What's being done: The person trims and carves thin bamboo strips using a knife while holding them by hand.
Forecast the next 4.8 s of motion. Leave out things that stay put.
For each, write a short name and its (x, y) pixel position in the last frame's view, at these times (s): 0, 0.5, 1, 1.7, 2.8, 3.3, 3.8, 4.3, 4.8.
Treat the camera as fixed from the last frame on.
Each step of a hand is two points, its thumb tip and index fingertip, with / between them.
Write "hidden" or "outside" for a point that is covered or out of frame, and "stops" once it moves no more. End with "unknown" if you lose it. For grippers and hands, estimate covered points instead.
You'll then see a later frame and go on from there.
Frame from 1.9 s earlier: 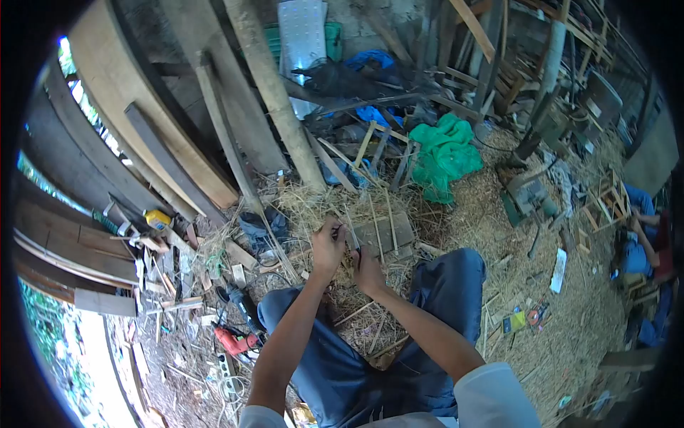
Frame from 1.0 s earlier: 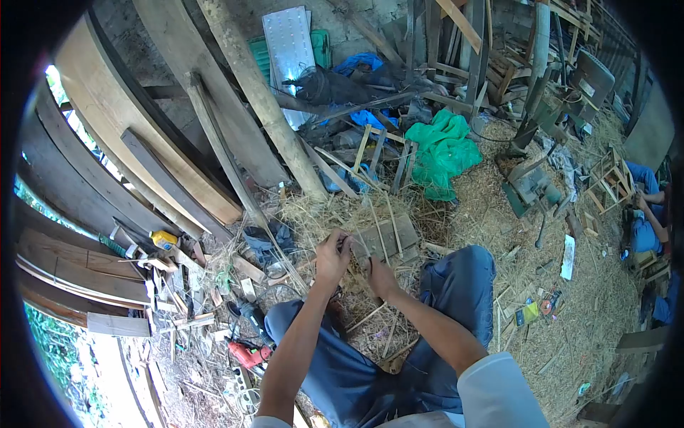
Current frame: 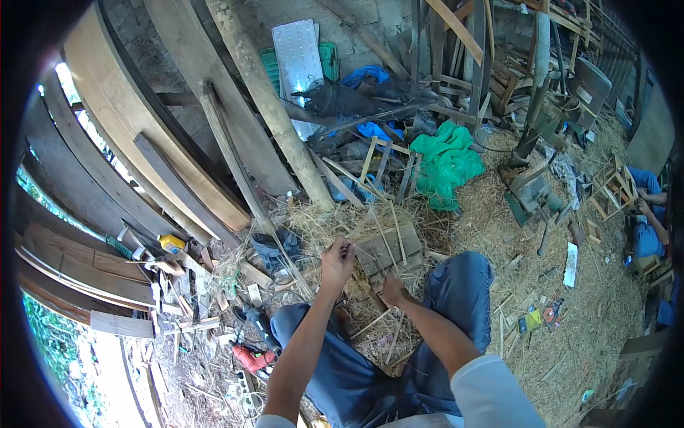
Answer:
knife with black handle: (384, 274) (368, 262) (382, 273) (358, 258) (366, 267) (371, 273) (371, 271) (361, 264) (379, 278)
right hand: (382, 286)/(386, 281) (367, 269)/(372, 270) (381, 281)/(385, 285) (360, 267)/(363, 269) (368, 274)/(374, 276) (371, 278)/(377, 277) (368, 279)/(373, 277) (360, 275)/(366, 275) (376, 286)/(380, 288)

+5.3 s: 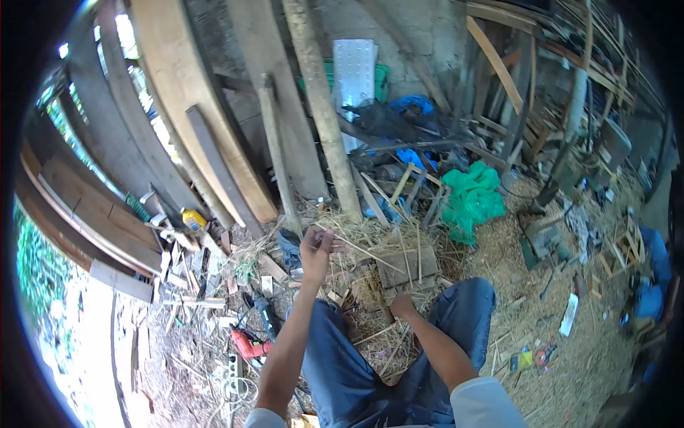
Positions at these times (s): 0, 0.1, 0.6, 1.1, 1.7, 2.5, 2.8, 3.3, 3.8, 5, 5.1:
knife with black handle: (397, 292) (392, 278) (375, 261) (355, 248) (369, 255) (378, 276) (425, 228) (378, 264) (373, 271) (366, 281) (372, 274)
thin bamboo strip: (360, 249) (346, 249) (320, 248) (328, 233) (379, 252) (389, 260) (379, 270) stops
left hand: (330, 232)/(330, 232) (314, 229)/(314, 227) (296, 227)/(297, 222) (330, 259)/(334, 253) (357, 277)/(355, 275) (368, 286)/(368, 284) (352, 300)/(352, 298) (356, 294)/(355, 292) (362, 298)/(366, 299) (358, 298)/(358, 299) (357, 299)/(358, 300)
right hand: (392, 308)/(397, 304) (386, 281)/(391, 285) (366, 284)/(364, 278) (363, 254)/(358, 257) (377, 263)/(369, 262) (384, 275)/(371, 270) (423, 241)/(417, 242) (381, 272)/(378, 271) (383, 274)/(376, 276) (374, 285)/(368, 287) (380, 280)/(375, 281)

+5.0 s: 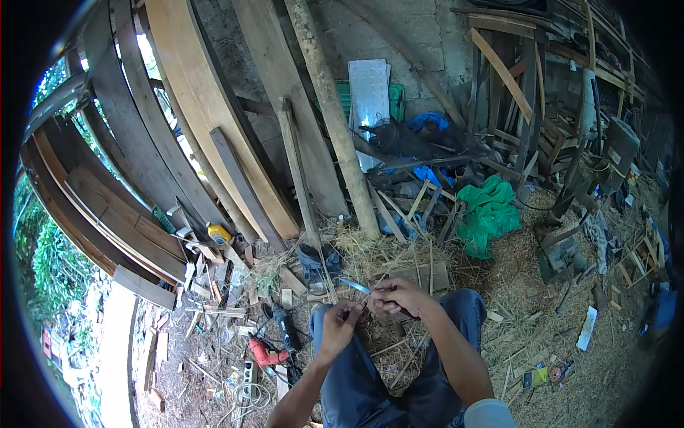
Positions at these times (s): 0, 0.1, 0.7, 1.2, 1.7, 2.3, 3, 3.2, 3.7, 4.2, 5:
knife with black handle: (368, 291) (374, 285) (364, 295) (383, 285) (381, 269) (364, 295) (389, 274) (366, 290) (373, 287) (416, 258) (413, 257)
thin bamboo strip: (377, 285) (380, 282) (375, 284) (369, 294) (370, 285) (375, 278) (361, 278) (380, 272) (368, 278) (379, 289) (363, 285)
left hand: (359, 306)/(360, 307) (359, 307)/(360, 308) (358, 306)/(361, 308) (347, 309)/(349, 311) (352, 314)/(354, 314) (357, 311)/(361, 313) (347, 312)/(351, 315) (360, 306)/(364, 308) (354, 309)/(358, 312) (358, 321)/(362, 325) (344, 319)/(349, 323)
right hand: (375, 295)/(370, 296) (381, 290)/(377, 291) (369, 300)/(361, 298) (383, 284)/(376, 284) (388, 273)/(381, 273) (368, 295)/(367, 301) (392, 277)/(388, 281) (369, 294)/(366, 297) (378, 289)/(370, 286) (411, 260)/(405, 263) (413, 258)/(406, 256)

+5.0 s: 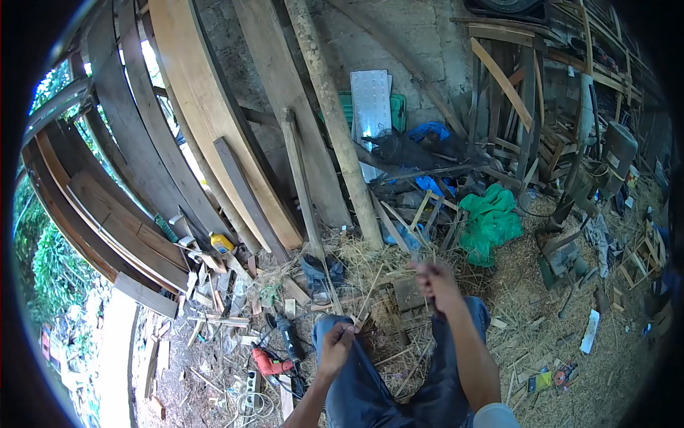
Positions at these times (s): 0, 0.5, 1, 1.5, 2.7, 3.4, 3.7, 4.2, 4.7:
knife with black handle: (419, 266) (404, 275) (380, 292) (399, 274) (415, 291) (409, 293) (409, 305) (410, 304) (414, 308)
thin bamboo strip: (370, 294) (386, 302) (384, 300) (346, 276) (400, 279) (398, 292) (400, 297) stops
left hand: (351, 328)/(356, 332) (364, 330)/(368, 335) (365, 324)/(371, 331) (352, 301)/(356, 301) (392, 269)/(391, 264) (397, 272)/(396, 268) stops
right hand: (419, 267)/(411, 265) (405, 275)/(398, 281) (385, 293)/(378, 301) (394, 283)/(394, 282) (412, 295)/(417, 290) (408, 297)/(413, 300) (412, 304)/(416, 305) (408, 318)/(411, 306) (415, 314)/(420, 311)

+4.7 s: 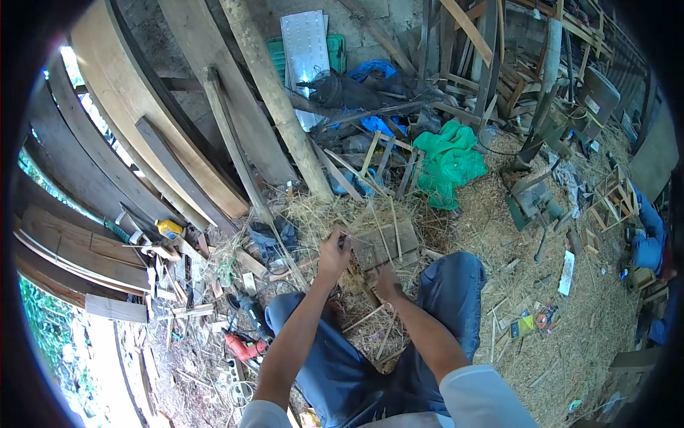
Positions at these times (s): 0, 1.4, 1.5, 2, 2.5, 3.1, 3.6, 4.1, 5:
knife with black handle: (378, 267) (363, 266) (360, 261) (365, 273) (355, 255) (367, 270) (355, 250) (364, 261) (361, 262)
left hand: (348, 237)/(347, 233) (339, 246)/(333, 243) (340, 245)/(334, 240) (345, 243)/(340, 236) (340, 239)/(334, 235) (343, 242)/(337, 234) (344, 242)/(339, 233) (345, 240)/(341, 237) (339, 240)/(335, 238)
right hand: (380, 274)/(385, 269) (365, 276)/(370, 271) (361, 275)/(366, 270) (364, 277)/(370, 274) (359, 269)/(361, 266) (372, 292)/(374, 285) (356, 270)/(361, 261) (361, 271)/(367, 268) (360, 271)/(365, 268)

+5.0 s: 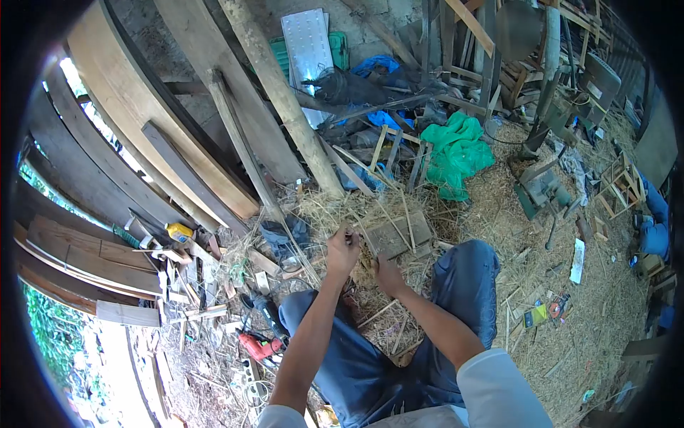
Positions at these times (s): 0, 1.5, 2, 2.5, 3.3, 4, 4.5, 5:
knife with black handle: (375, 255) (394, 205) (383, 215) (361, 238) (340, 265) (338, 274) (355, 246) (371, 226)
thin bamboo strip: (366, 260) (329, 229) (320, 228) (314, 223) (325, 277) (336, 255) (321, 266) (342, 262)
left hand: (354, 233)/(349, 231) (295, 232)/(292, 231) (312, 229)/(310, 227) (324, 234)/(323, 228) (322, 287)/(323, 283) (331, 296)/(334, 295) (332, 296)/(329, 292) (336, 293)/(335, 288)
right hand: (374, 263)/(380, 261) (387, 221)/(380, 225) (374, 233)/(374, 235) (352, 250)/(357, 245) (343, 269)/(346, 259) (345, 277)/(350, 265) (353, 259)/(362, 253) (372, 235)/(381, 230)

